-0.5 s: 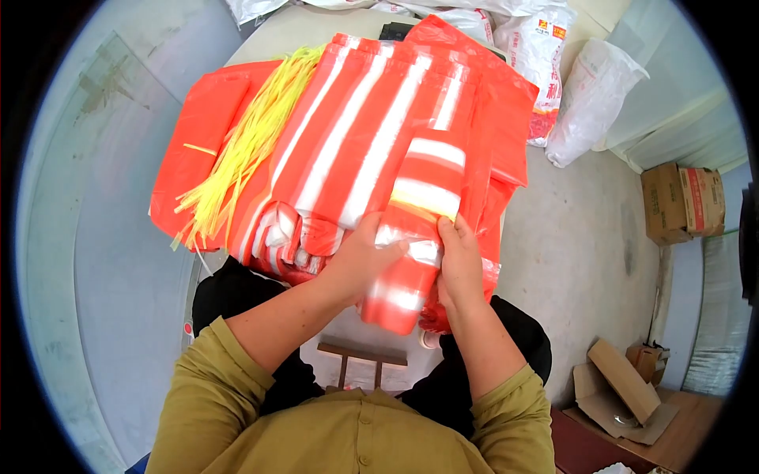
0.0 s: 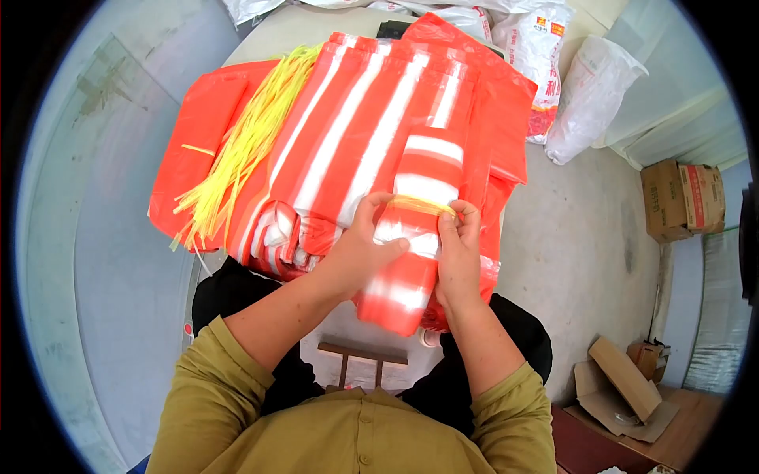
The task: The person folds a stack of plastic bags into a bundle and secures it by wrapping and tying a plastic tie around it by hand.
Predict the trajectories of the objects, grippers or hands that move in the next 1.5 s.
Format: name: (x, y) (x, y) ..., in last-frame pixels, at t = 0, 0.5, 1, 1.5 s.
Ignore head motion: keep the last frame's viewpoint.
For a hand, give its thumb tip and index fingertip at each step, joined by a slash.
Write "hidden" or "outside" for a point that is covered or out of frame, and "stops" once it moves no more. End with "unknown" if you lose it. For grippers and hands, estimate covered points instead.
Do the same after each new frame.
left hand: (403, 245)/(389, 197) (408, 241)/(395, 202) (400, 204)/(408, 211) (413, 221)/(418, 216)
right hand: (442, 215)/(445, 206) (448, 224)/(450, 217) (442, 218)/(446, 200) (454, 204)/(444, 195)

